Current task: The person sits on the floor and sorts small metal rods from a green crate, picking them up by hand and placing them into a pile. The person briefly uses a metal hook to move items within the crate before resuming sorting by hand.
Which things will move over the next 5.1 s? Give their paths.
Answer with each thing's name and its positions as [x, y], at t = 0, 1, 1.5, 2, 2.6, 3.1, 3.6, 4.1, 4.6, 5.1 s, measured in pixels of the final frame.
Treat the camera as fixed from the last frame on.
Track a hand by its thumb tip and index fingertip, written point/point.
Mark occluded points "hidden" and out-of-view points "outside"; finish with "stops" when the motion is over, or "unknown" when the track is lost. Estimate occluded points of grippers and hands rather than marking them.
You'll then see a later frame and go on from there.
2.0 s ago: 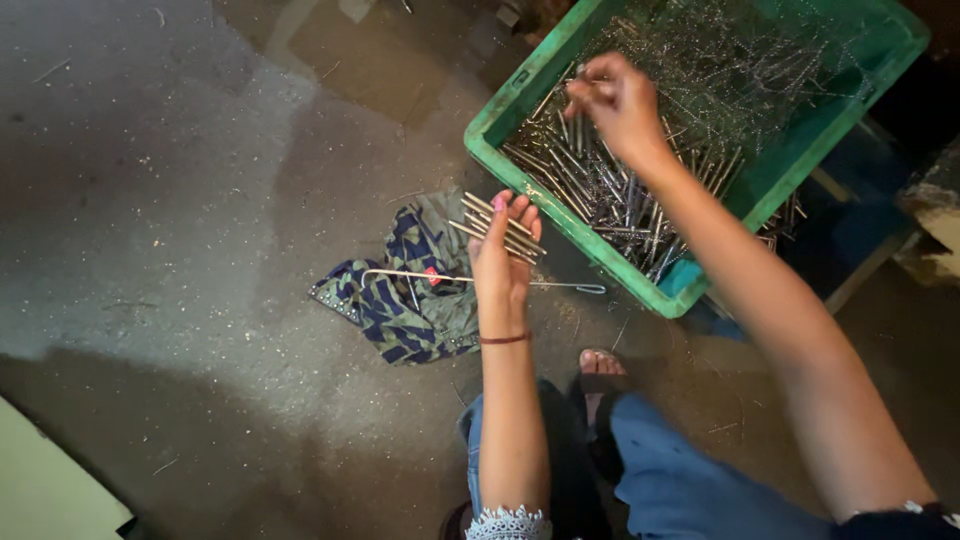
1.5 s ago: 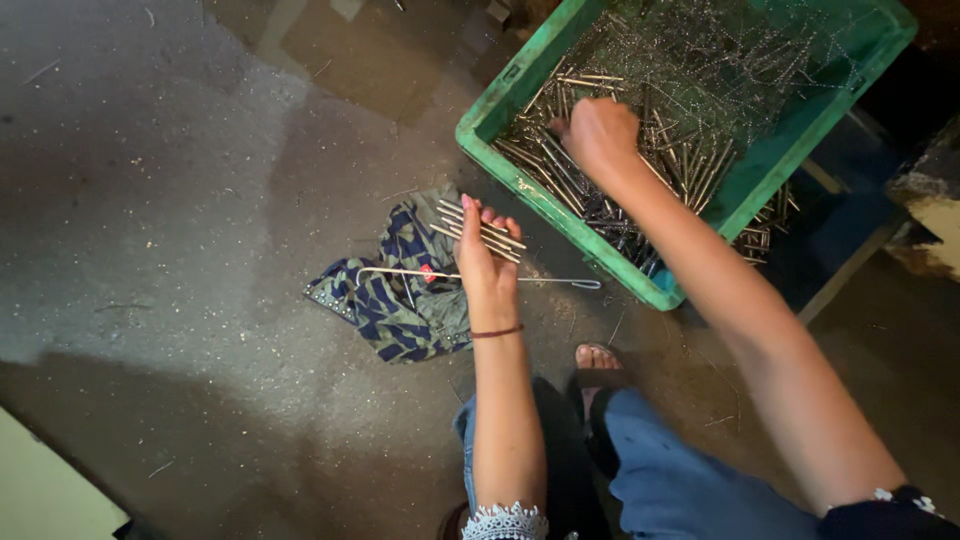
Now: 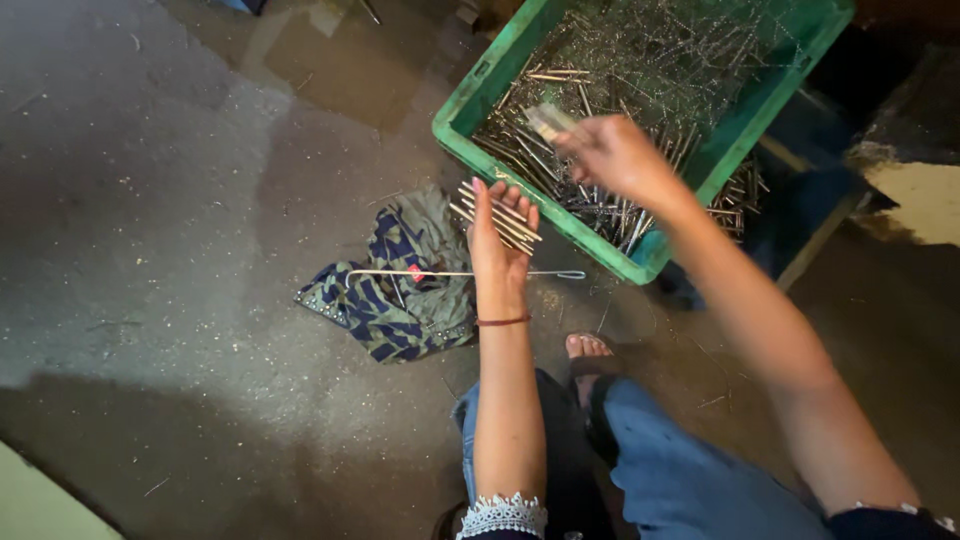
bundle of metal rods: [497, 219] [482, 216] [475, 224] [478, 223] [475, 224] [471, 227] [475, 227] [491, 220] [474, 221] [464, 217]
left hand: [477, 187]/[500, 189] [474, 190]/[487, 182] [479, 195]/[479, 193] [482, 197]/[481, 196] [479, 195]/[478, 196] [472, 197]/[471, 197] [477, 196]/[476, 195] [481, 187]/[503, 190] [473, 194]/[483, 195] [469, 198]/[465, 180]
right hand: [555, 143]/[555, 152] [539, 101]/[559, 111] [572, 76]/[591, 61] [561, 40]/[560, 33] [574, 94]/[591, 93] [558, 112]/[588, 97] [578, 116]/[596, 102] [489, 180]/[518, 168] [564, 65]/[534, 41] [548, 85]/[550, 78]

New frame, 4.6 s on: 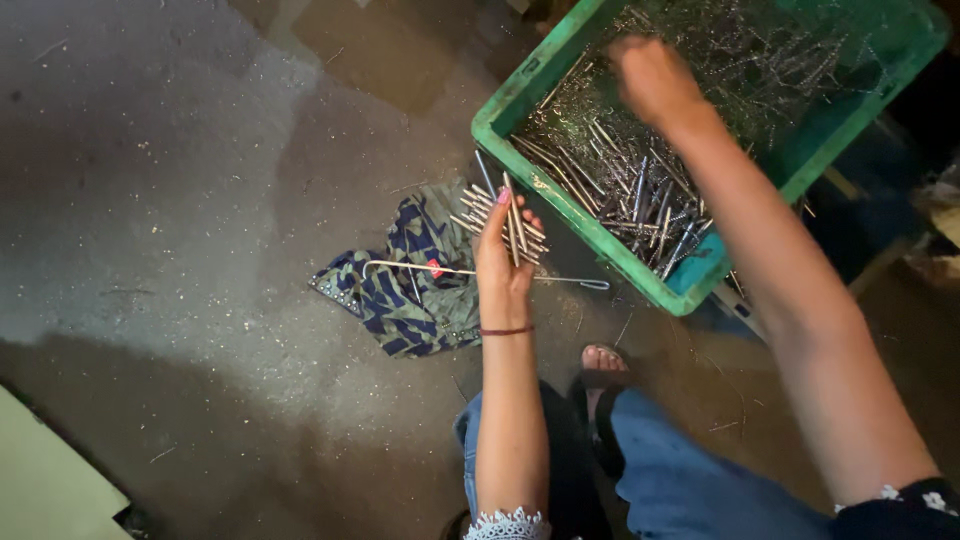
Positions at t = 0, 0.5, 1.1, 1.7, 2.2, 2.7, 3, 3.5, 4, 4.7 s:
left hand: [502, 194]/[512, 195] [499, 198]/[495, 178] [500, 208]/[481, 180] [500, 203]/[488, 180] [507, 205]/[495, 183] [517, 201]/[510, 183] [501, 204]/[484, 185] [500, 203]/[484, 185] [520, 206]/[509, 185] [526, 208]/[515, 187]
right hand: [616, 65]/[586, 36] [596, 85]/[598, 77] [568, 125]/[611, 85] [575, 114]/[582, 104] outside/[673, 30] [620, 136]/[616, 123] [694, 141]/[687, 128] [688, 164]/[690, 139] [676, 83]/[682, 83] [694, 143]/[701, 136]

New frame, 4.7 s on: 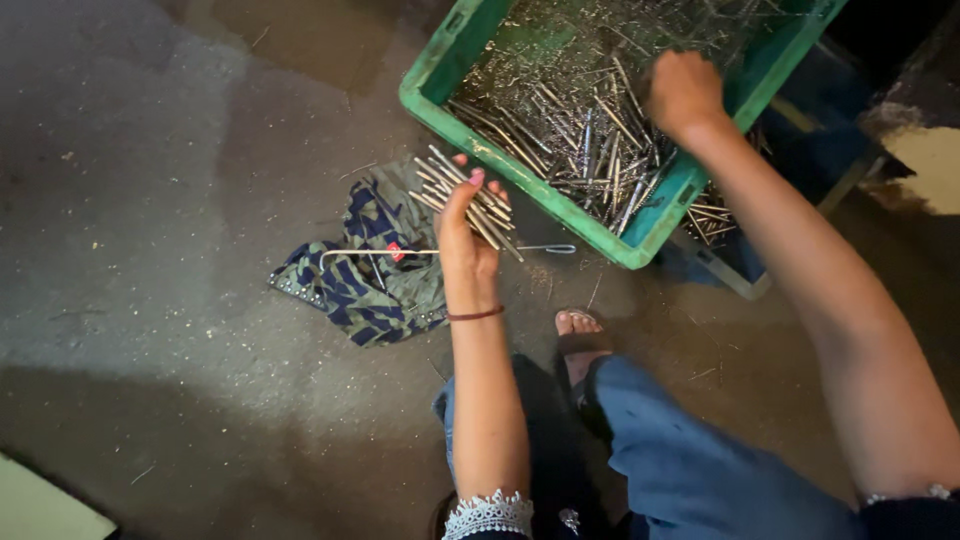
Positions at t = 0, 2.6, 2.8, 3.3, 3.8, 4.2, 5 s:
small bunch of metal rods: hidden hidden [631, 117] [514, 230] [514, 188] hidden hidden
left hand: [476, 177]/[463, 156] [456, 183]/[447, 167] [459, 181]/[450, 165] [447, 179]/[443, 172] [453, 175]/[473, 156] [451, 184]/[462, 165] [443, 179]/[437, 166]
right hand: [643, 91]/[650, 83] outside [630, 96]/[611, 110] [509, 253]/[533, 242] [504, 198]/[516, 188] [482, 221]/[461, 179] [571, 118]/[590, 86]

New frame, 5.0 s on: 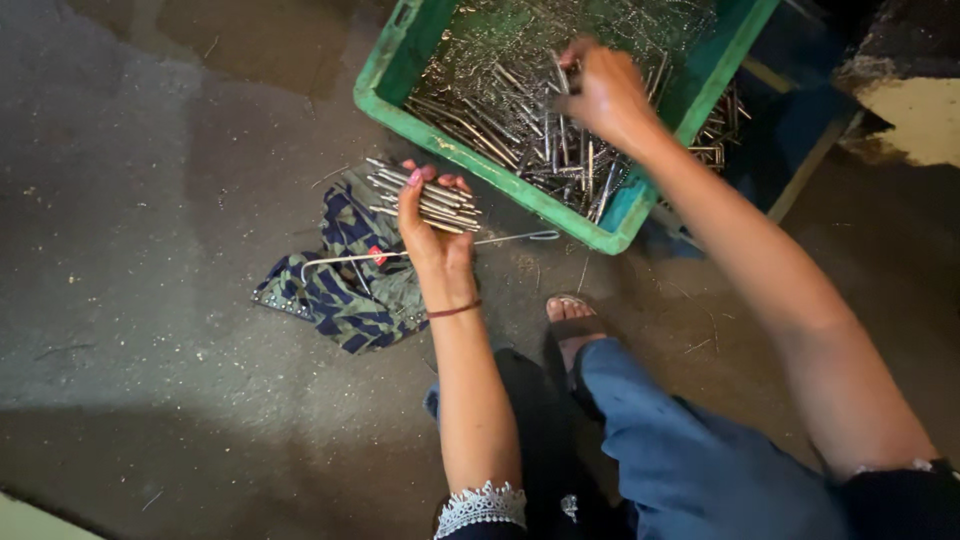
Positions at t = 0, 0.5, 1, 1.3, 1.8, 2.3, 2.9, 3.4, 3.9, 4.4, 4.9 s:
small bunch of metal rods: hidden [583, 53] [591, 85] [595, 67] [607, 38] [575, 74] [590, 52] [595, 37] [585, 51] [583, 64] [612, 42]
right hand: [539, 102]/[555, 67] [572, 62]/[584, 36] [580, 115]/[592, 106] [570, 82]/[595, 77] [569, 70]/[594, 57] [554, 101]/[570, 83] [561, 75]/[591, 76] [552, 44]/[552, 36] [552, 66]/[581, 74] [558, 87]/[590, 78] outside/[580, 22]

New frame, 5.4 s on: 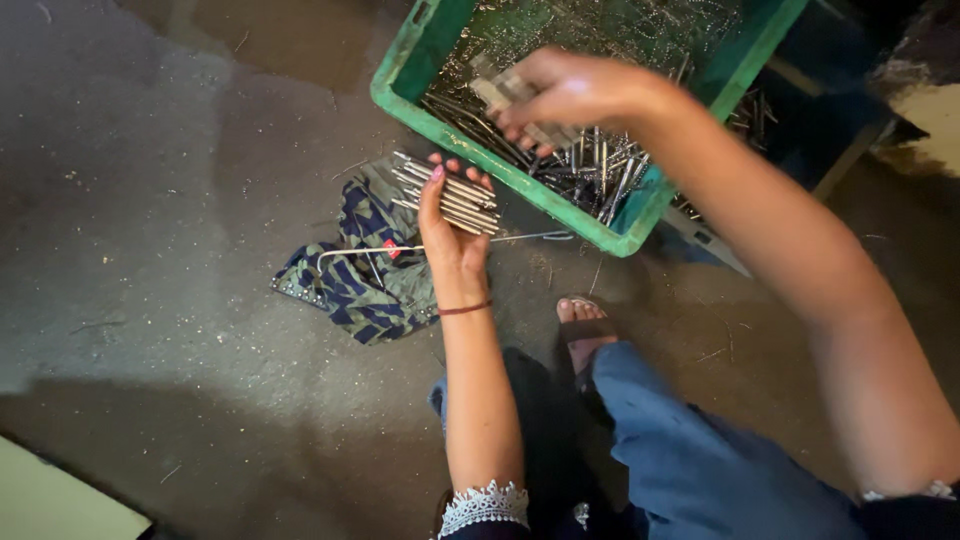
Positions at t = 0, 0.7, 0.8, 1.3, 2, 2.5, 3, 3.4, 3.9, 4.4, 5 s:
bundle of metal rods: [447, 195] [441, 199] [438, 201] [437, 197] [421, 207] [431, 203] [439, 201] [459, 196] [446, 200] [448, 200] [454, 201]
small bunch of metal rods: hidden hidden hidden hidden hidden hidden [658, 27] [479, 121] hidden hidden hidden
left hand: [436, 173]/[436, 159] [423, 183]/[420, 161] [420, 184]/[418, 162] [422, 183]/[418, 157] [402, 192]/[402, 170] [418, 187]/[416, 166] [428, 185]/[424, 163] [448, 180]/[447, 151] [432, 180]/[424, 151] [436, 185]/[428, 154] [444, 183]/[435, 155]
right hand: [503, 121]/[498, 120] [552, 95]/[562, 80] [569, 112]/[602, 93] [551, 129]/[564, 121] [566, 44]/[569, 68] [547, 135]/[590, 127] outside [474, 144]/[465, 140] [549, 115]/[542, 83] [632, 101]/[672, 25] [608, 101]/[618, 26]

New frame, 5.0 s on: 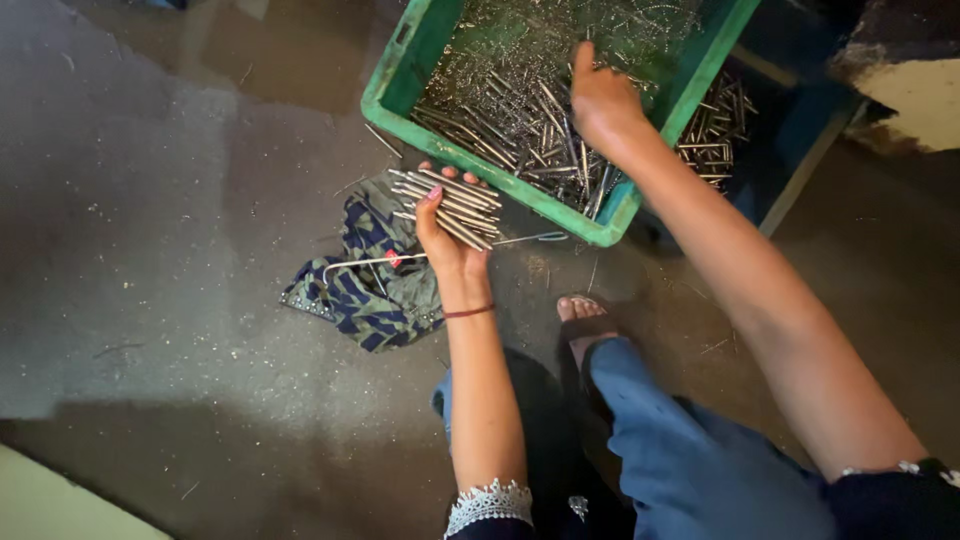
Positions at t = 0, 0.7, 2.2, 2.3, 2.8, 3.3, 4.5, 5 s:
handful of metal rods: hidden [615, 40] [560, 123] [559, 105] [566, 101] [613, 96] hidden hidden
left hand: [437, 191]/[427, 165] [434, 191]/[424, 166] [429, 190]/[422, 168] [429, 190]/[422, 168] [429, 192]/[423, 171] [439, 189]/[433, 166] [387, 193]/[405, 181] [429, 171]/[449, 163]
right hand: [588, 105]/[592, 34] [602, 3]/outside [544, 116]/[538, 122] [539, 114]/[537, 114] [561, 102]/[547, 86] [616, 79]/[598, 83] [567, 124]/[558, 98] [591, 119]/[609, 110]

